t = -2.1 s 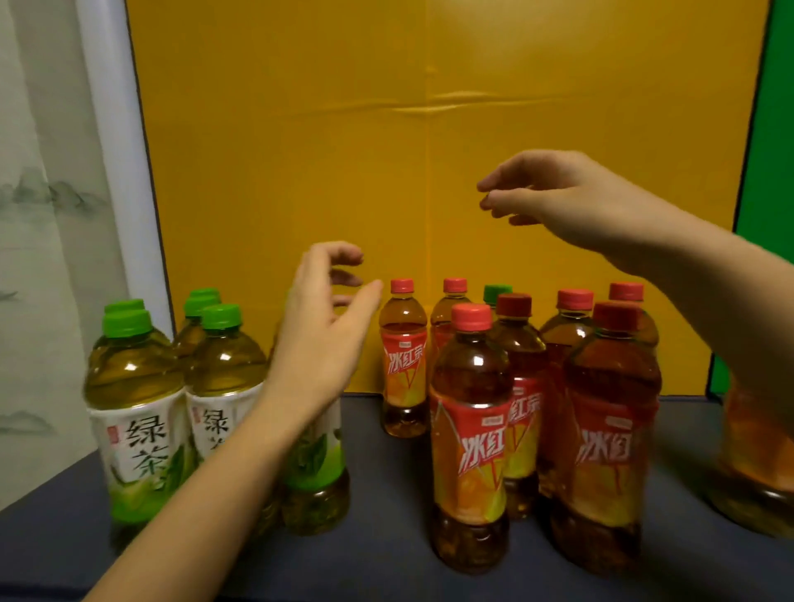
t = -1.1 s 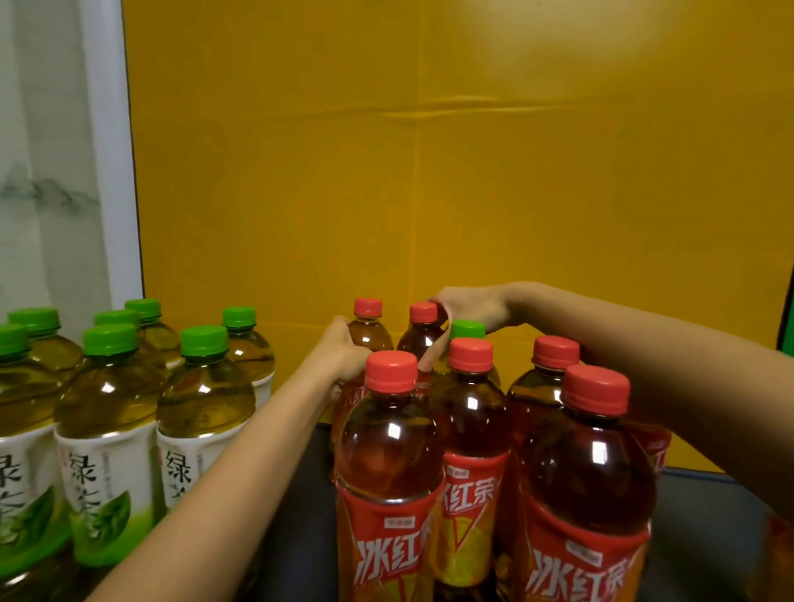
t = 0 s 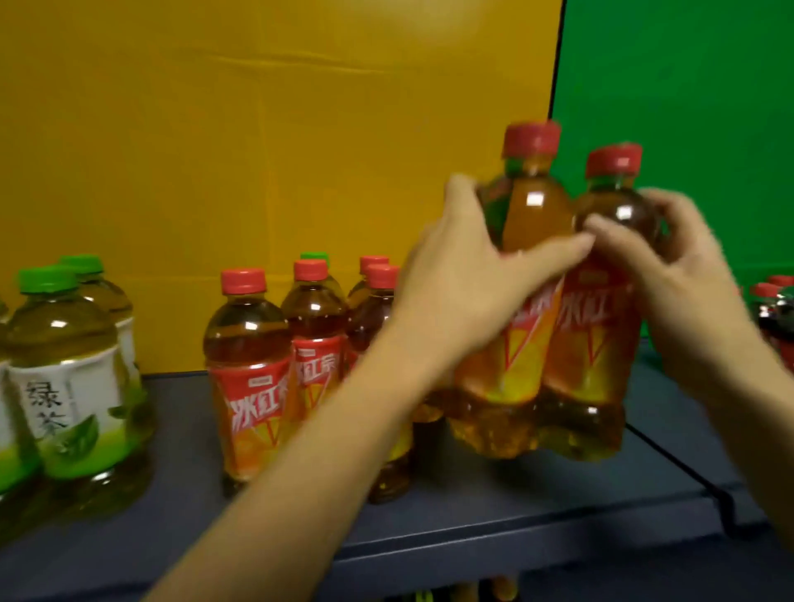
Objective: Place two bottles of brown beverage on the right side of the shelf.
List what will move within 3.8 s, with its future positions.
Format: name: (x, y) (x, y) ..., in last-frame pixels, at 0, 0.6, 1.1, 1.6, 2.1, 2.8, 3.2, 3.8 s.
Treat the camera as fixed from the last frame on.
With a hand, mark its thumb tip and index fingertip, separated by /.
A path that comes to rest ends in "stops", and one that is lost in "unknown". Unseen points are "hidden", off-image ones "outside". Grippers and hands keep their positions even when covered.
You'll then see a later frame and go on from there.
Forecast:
red-capped iced tea bottle: hidden (485, 365) (472, 360) (472, 360) (472, 360) (466, 360) (535, 354) (595, 337)
red-capped iced tea bottle: hidden (618, 366) (591, 336) (585, 328) (567, 319) (586, 297) stops
red-capped iced tea bottle: (437, 311) (437, 311) (437, 311) (437, 311) (437, 311) (437, 311) (439, 330) (437, 339)
red-capped iced tea bottle: (521, 358) (521, 358) (521, 358) (521, 335) (503, 324) (502, 317) stops

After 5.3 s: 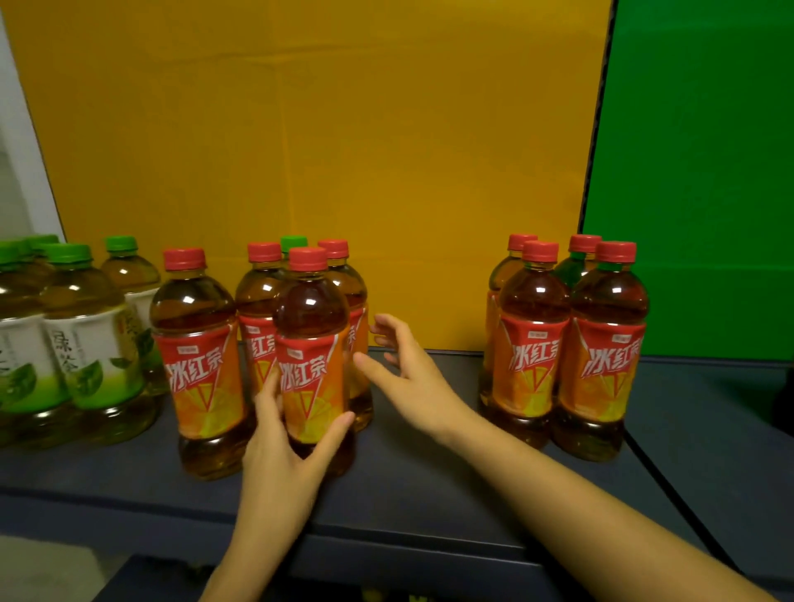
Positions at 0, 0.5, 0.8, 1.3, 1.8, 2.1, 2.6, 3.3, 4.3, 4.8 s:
red-capped iced tea bottle: (201, 364) (201, 364) (201, 364) (201, 364) (201, 364) (201, 364) (207, 363) (288, 358) (389, 343) (391, 342)
red-capped iced tea bottle: (262, 338) (262, 338) (262, 338) (262, 338) (262, 338) (262, 338) (278, 346) (444, 348) (455, 344) (454, 349)
red-capped iced tea bottle: (346, 333) (369, 333) (435, 327) (450, 322) (452, 321) (439, 270) stops
red-capped iced tea bottle: (314, 360) (300, 360) (334, 352) (397, 322) (398, 320) (393, 296) stops
left hand: (354, 421)/(287, 354) (341, 419)/(287, 365) (372, 406)/(312, 348) (418, 360)/(375, 323) (415, 363)/(373, 313) (288, 383)/(273, 347) (250, 405)/(208, 367) (311, 418)/(284, 365) (391, 380)/(368, 343) (134, 386)/(63, 353)
right hand: (349, 352)/(369, 310) (347, 377)/(380, 335) (413, 367)/(448, 327) (430, 359)/(477, 322) (431, 365)/(478, 320) (339, 381)/(358, 325) (257, 380)/(302, 328) (415, 383)/(470, 321) (424, 384)/(484, 310) (279, 418)/(271, 366)

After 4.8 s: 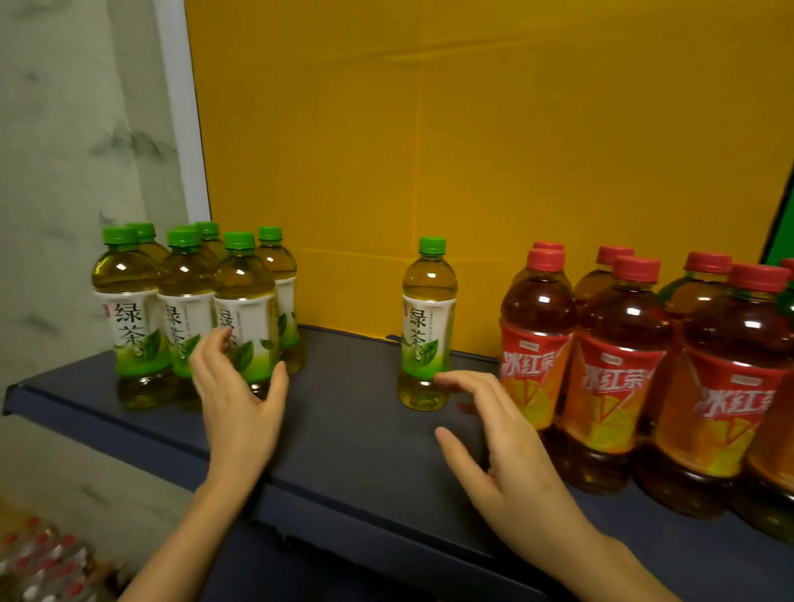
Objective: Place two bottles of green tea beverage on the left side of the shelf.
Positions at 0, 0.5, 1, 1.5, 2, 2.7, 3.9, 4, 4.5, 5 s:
green tea bottle: (427, 325) (423, 324) (431, 325) (443, 323) (436, 321) (418, 267) stops
green tea bottle: (247, 319) (253, 321) (326, 326) (393, 314) (385, 313) (357, 295) stops
green tea bottle: (190, 320) (190, 320) (190, 320) (190, 320) (190, 320) (204, 320) (265, 331) (293, 335) (378, 335) (368, 334)
green tea bottle: (279, 302) (279, 302) (279, 302) (279, 302) (279, 302) (272, 303) (426, 343) stops
left hand: (280, 368)/(229, 331) (277, 373)/(232, 317) (332, 372)/(316, 318) (399, 360)/(380, 327) (372, 348)/(356, 314) (221, 385)/(168, 337) (272, 385)/(259, 340) (296, 392)/(285, 343) (385, 389)/(366, 347) (316, 360)/(311, 332)
right hand: (431, 428)/(425, 372) (385, 343)/(456, 298) (398, 356)/(455, 318) (411, 353)/(461, 322) (399, 361)/(462, 321) (241, 337)/(298, 302) (388, 386)/(435, 341) (389, 386)/(436, 340) (389, 388)/(441, 340) (378, 370)/(424, 318)

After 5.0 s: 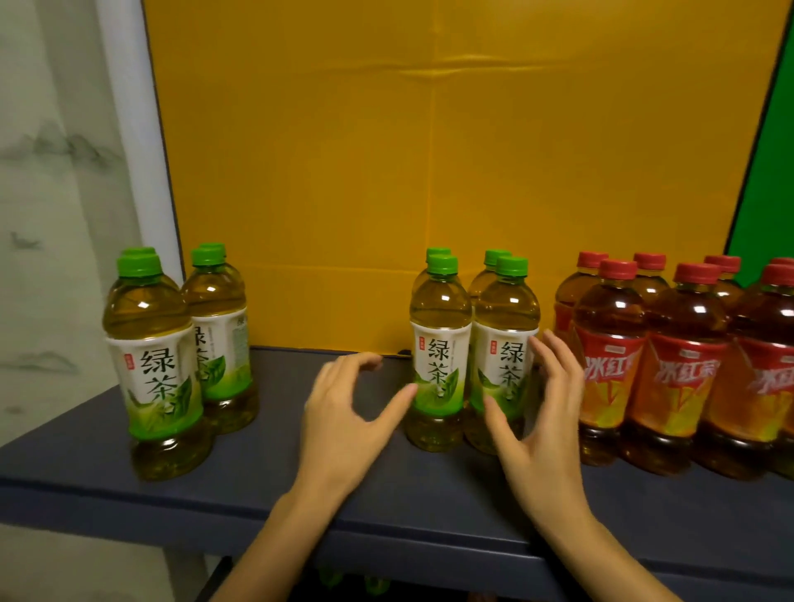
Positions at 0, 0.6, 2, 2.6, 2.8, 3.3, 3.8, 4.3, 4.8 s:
green tea bottle: (156, 367) (158, 365) (312, 328) (314, 324) (276, 322) stops
green tea bottle: (220, 341) (209, 340) (339, 326) (312, 322) (240, 318) stops
green tea bottle: (134, 254) (134, 254) (134, 254) (134, 254) (134, 254) (144, 342) (149, 344) (173, 345) (245, 347)
green tea bottle: (214, 322) (214, 322) (214, 322) (214, 322) (214, 322) (221, 324) (271, 322) (366, 349) (368, 349)
left hand: (416, 389)/(388, 359) (192, 421)/(140, 366) (330, 376)/(308, 349) (314, 363)/(286, 314) (187, 354)/(167, 319) (198, 392)/(164, 351) (200, 388)/(167, 359) (212, 395)/(181, 362) (269, 395)/(260, 357)
right hand: (481, 391)/(523, 332) (198, 377)/(246, 324) (351, 353)/(395, 321) (335, 362)/(389, 315) (260, 367)/(295, 303) (188, 362)/(250, 320) (249, 363)/(288, 316) (340, 384)/(385, 341) (344, 384)/(394, 347)

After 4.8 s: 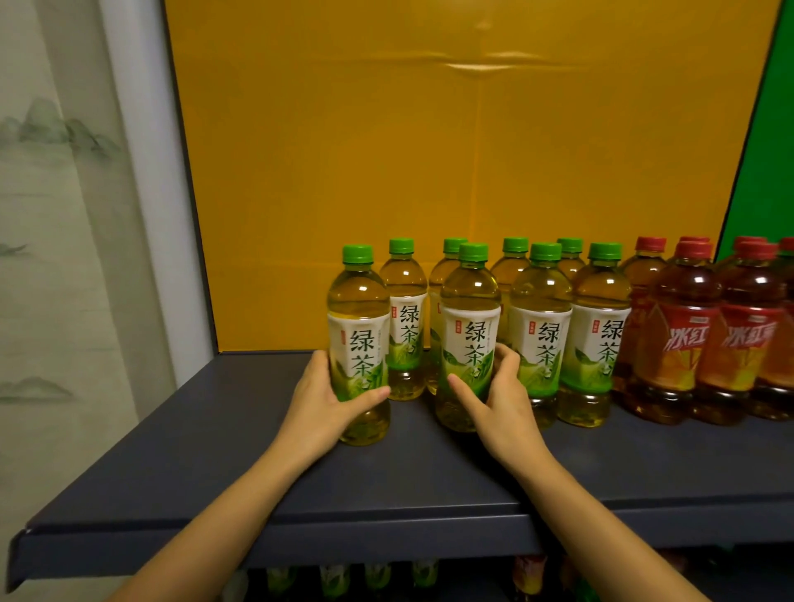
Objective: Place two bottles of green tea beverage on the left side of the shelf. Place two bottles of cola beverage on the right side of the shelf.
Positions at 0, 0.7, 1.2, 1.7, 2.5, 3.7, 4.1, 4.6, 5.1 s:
green tea bottle: (360, 345) (408, 337) (407, 335) (407, 335) hidden hidden hidden hidden hidden
left hand: (395, 391)/(358, 355) (434, 377)/(397, 359) (419, 360)/(386, 310) (699, 370)/(658, 367) outside outside outside outside outside
right hand: (449, 374)/(487, 334) (453, 375)/(479, 333) (483, 391)/(502, 335) outside outside outside outside outside outside

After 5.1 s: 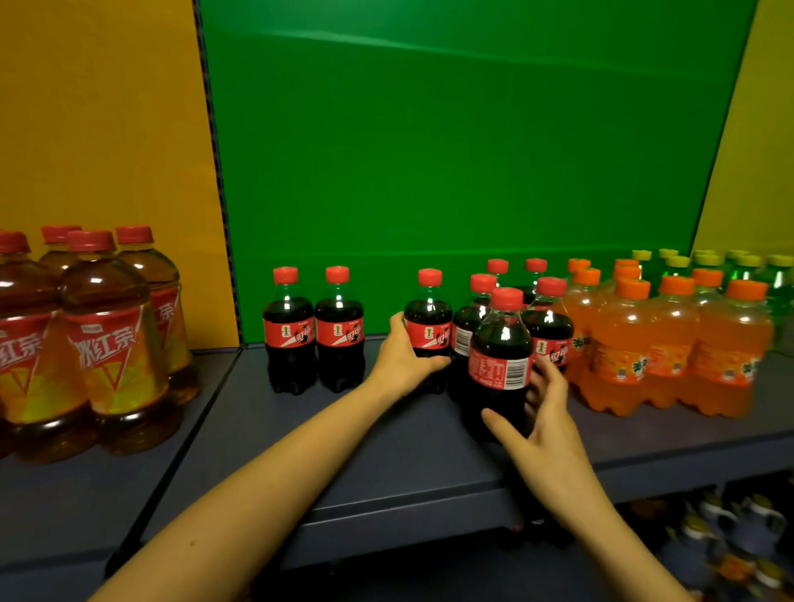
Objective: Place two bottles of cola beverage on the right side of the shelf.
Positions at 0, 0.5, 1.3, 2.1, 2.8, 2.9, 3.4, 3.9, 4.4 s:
small cola bottle: (428, 330) (396, 348) (280, 361) (295, 356) stops
small cola bottle: (500, 366) (484, 373) (353, 354) (346, 353) stops
small cola bottle: (471, 333) (471, 333) (471, 333) (471, 333) (479, 337) (480, 335) (452, 331) (406, 324) (395, 322)
small cola bottle: (547, 341) (547, 341) (547, 341) (547, 341) (549, 341) (550, 341) (537, 340) (465, 314) (444, 318)
left hand: (449, 361)/(415, 316) (422, 374)/(392, 330) (306, 394)/(281, 338) (326, 353)/(304, 288) (496, 372)/(452, 315) (503, 372)/(464, 319) (471, 360)/(438, 329) (433, 352)/(383, 325) (416, 350)/(377, 317)
right hand: (479, 410)/(528, 343) (455, 419)/(484, 368) (309, 386)/(369, 354) (370, 352)/(393, 320) (523, 374)/(560, 295) (520, 379)/(563, 297) (506, 370)/(540, 298) (441, 340)/(469, 289) (425, 344)/(449, 301)

